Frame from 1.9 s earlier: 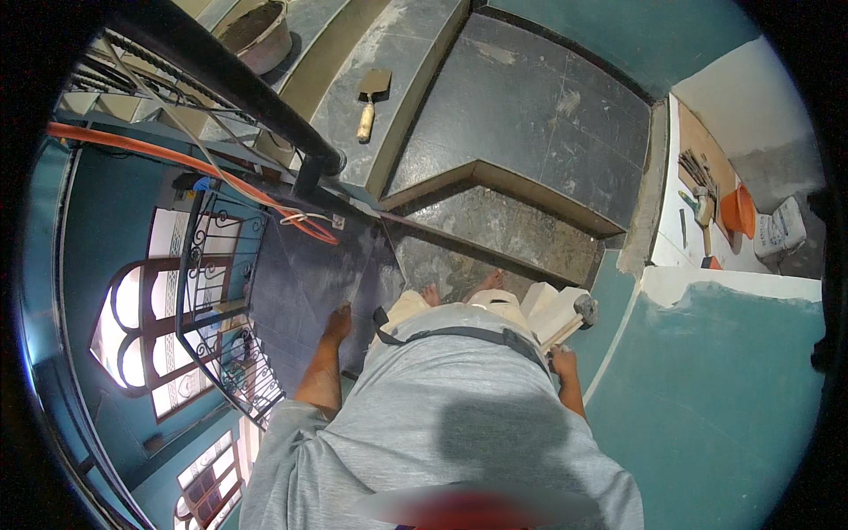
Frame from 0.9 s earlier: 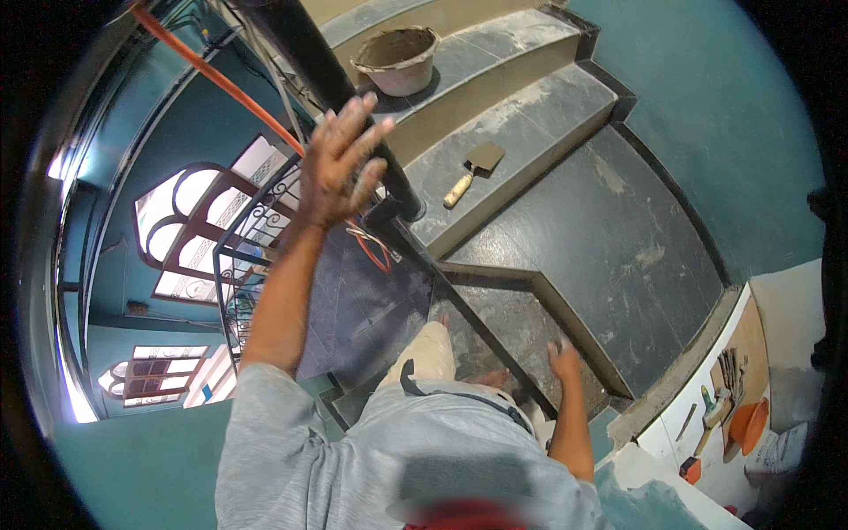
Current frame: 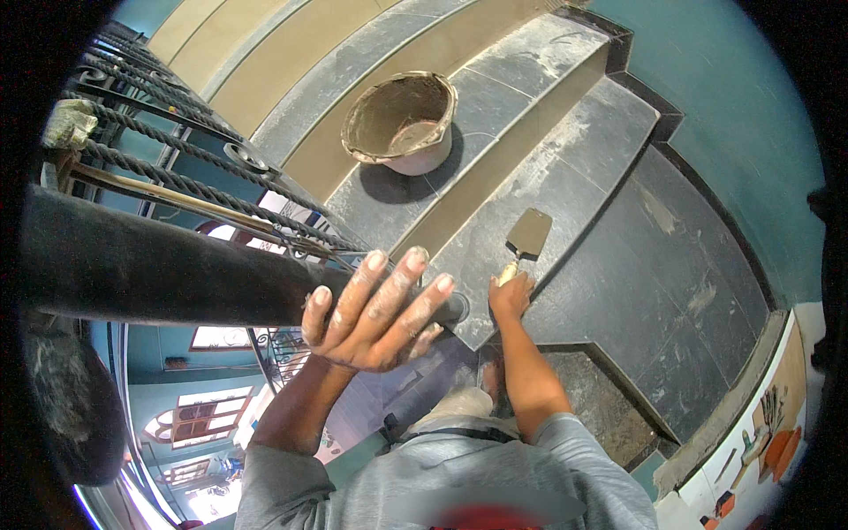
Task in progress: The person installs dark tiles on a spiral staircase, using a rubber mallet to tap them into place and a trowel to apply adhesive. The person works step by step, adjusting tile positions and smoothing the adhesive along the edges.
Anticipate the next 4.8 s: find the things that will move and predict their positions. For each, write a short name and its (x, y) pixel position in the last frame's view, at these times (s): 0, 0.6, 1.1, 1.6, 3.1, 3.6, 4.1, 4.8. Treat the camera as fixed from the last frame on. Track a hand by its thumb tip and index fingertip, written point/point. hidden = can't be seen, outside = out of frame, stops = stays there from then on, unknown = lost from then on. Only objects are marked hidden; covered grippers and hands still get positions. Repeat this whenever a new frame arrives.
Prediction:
trowel with wooden handle: (521, 252) (519, 142) (413, 126) (392, 122) (621, 459) (633, 444) stops
small mortar bucket: (400, 123) (400, 123) (397, 123) (380, 133) (630, 448) (641, 445) stops
left hand: (435, 326)/(438, 279) (439, 330)/(449, 284) (435, 329)/(452, 280) (412, 339)/(403, 284) (411, 316)/(419, 265) (372, 276)/(378, 231) (364, 250)/(362, 207) (454, 382)/(469, 367)
right hand: (496, 281)/(520, 278) (508, 194)/(527, 177) (433, 102)/(442, 116) (403, 120)/(391, 119) (603, 463)/(606, 459) (610, 454)/(608, 450) (577, 476)/(573, 482) (580, 520)/(573, 523)

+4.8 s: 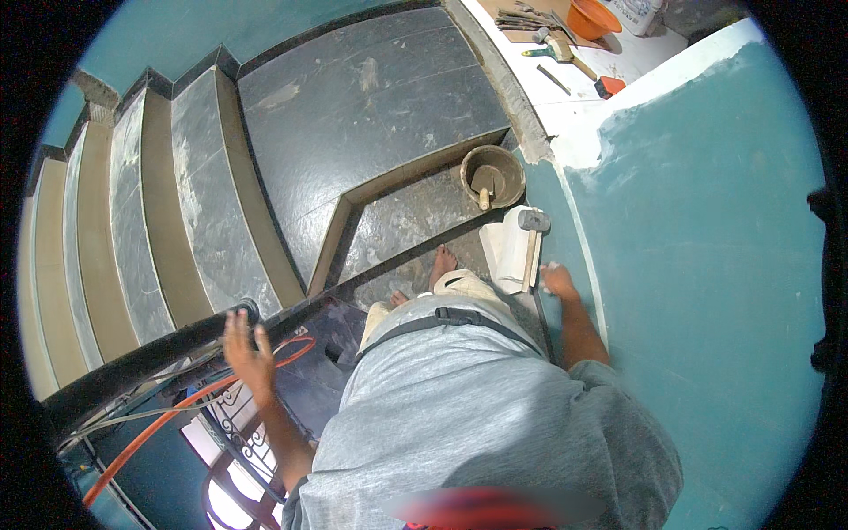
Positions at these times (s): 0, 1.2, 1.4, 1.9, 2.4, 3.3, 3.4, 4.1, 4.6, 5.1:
left hand: (257, 330)/(242, 312) (326, 370)/(322, 367) (327, 375)/(324, 370) (363, 321)/(349, 321) (453, 196)/(444, 183) (470, 190)/(458, 190) (470, 190)/(458, 189) (468, 188)/(456, 189) (466, 185)/(455, 185) (467, 180)/(458, 179)
right hand: (540, 267)/(544, 276) (532, 271)/(531, 267) (544, 218)/(539, 214) (517, 156)/(514, 158) (506, 141)/(503, 146) (503, 143)/(501, 145) (502, 143)/(499, 146) (496, 148)/(492, 150) (488, 149)/(484, 152) (481, 152)/(475, 154)

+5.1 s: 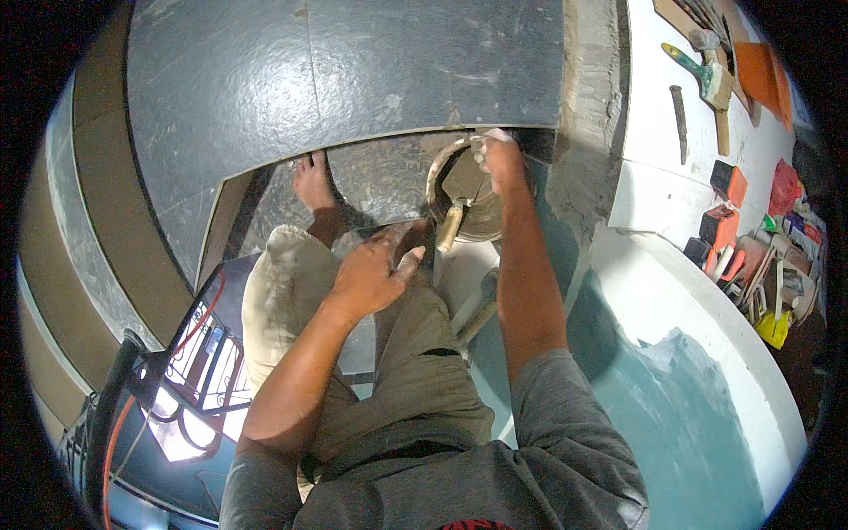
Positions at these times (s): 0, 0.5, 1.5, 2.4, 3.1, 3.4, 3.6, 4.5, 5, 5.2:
left hand: (420, 253)/(411, 225) (419, 251)/(409, 223) (420, 250)/(408, 223) (425, 248)/(407, 219) (417, 250)/(402, 221) (416, 251)/(403, 220) (413, 250)/(399, 222) (381, 284)/(370, 252) stops
right hand: (484, 142)/(475, 139) (471, 141)/(461, 141) (457, 146)/(450, 138) (445, 145)/(438, 139) (416, 150)/(409, 144) (398, 152)/(390, 150) (386, 152)/(379, 150) (413, 157)/(411, 141) (542, 146)/(577, 121) (540, 147)/(579, 124)

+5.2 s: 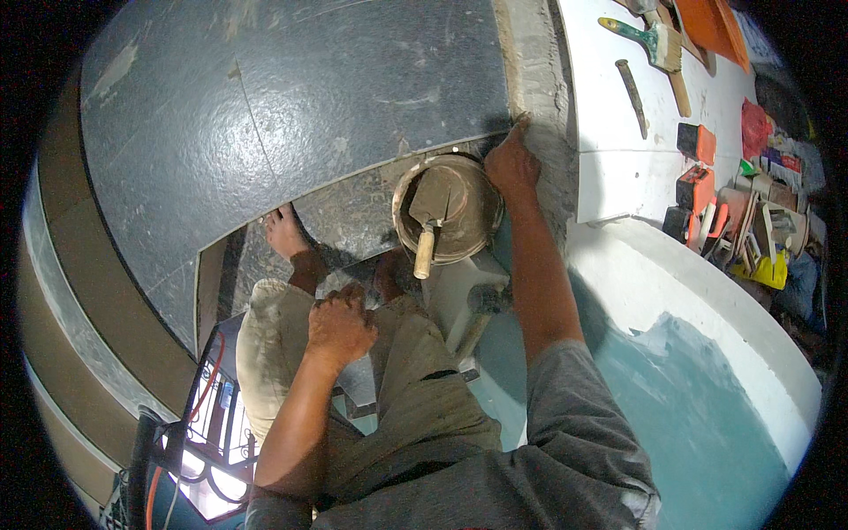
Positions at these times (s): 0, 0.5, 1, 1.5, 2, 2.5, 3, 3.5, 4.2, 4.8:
left hand: (368, 324)/(349, 295) (369, 331)/(351, 296) (373, 328)/(354, 294) (375, 323)/(359, 293) (374, 321)/(363, 290) (371, 323)/(365, 291) (375, 325)/(367, 296) (378, 327)/(366, 302) (378, 327)/(367, 301) (377, 323)/(370, 294)
right hand: (497, 152)/(531, 120) (491, 139)/(521, 118) (495, 140)/(511, 128) (497, 134)/(513, 116) (502, 147)/(512, 134) (500, 157)/(506, 147) (490, 154)/(488, 153) (411, 170)/(417, 134) (397, 175)/(399, 153) (419, 178)/(413, 169)

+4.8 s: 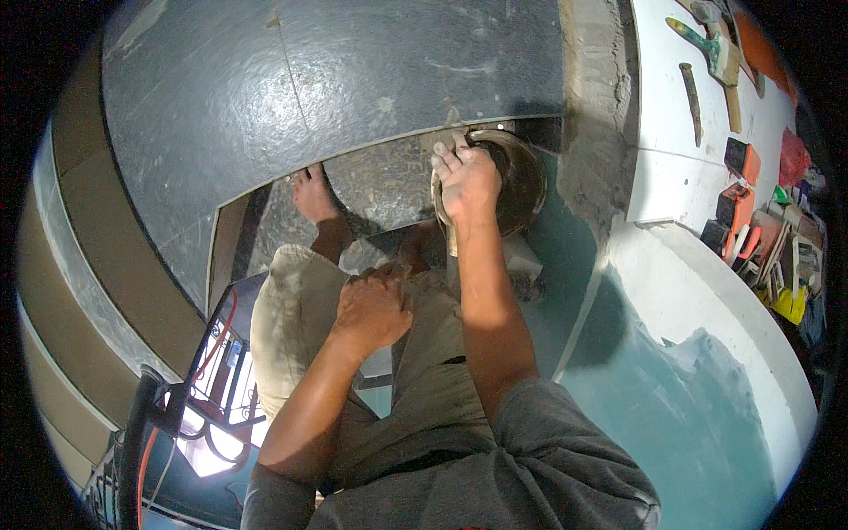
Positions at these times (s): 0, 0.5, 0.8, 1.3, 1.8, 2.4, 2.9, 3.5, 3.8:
left hand: (404, 298)/(400, 266) (403, 296)/(397, 267) (403, 296)/(395, 267) (407, 300)/(397, 274) (406, 306)/(396, 278) (405, 269)/(391, 223) (443, 115)/(451, 74) (441, 117)/(448, 78) (471, 88)/(474, 47)
right hand: (465, 150)/(458, 140) (465, 146)/(456, 132) (468, 142)/(459, 129) (461, 146)/(465, 130) (449, 154)/(471, 105) (532, 81)/(567, 60) (550, 68)/(583, 53) (548, 67)/(576, 56) (547, 65)/(573, 51)

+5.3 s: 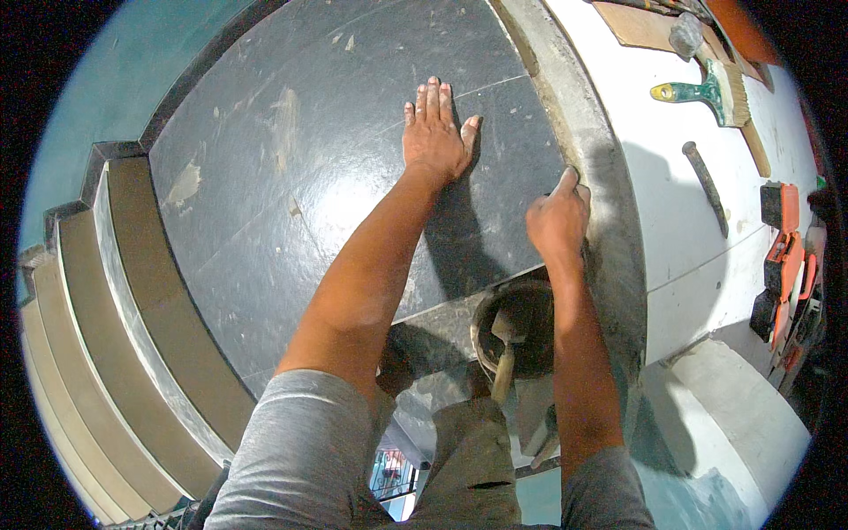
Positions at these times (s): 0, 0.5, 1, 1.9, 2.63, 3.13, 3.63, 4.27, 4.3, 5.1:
left hand: (475, 117)/(443, 84) (456, 139)/(421, 106) (427, 250)/(384, 205) (470, 406)/(447, 373) (452, 421)/(448, 391) (438, 409)/(430, 373) (434, 404)/(427, 367) (432, 406)/(427, 367) (431, 405)/(426, 366) (424, 401)/(417, 385)
right hand: (547, 198)/(571, 170) (546, 200)/(571, 172) (538, 203)/(566, 175) (536, 365)/(559, 334) (348, 266)/(328, 227) (323, 205)/(306, 180) (322, 215)/(298, 184) (321, 187)/(302, 159) (321, 187)/(302, 160) (422, 305)/(421, 264)

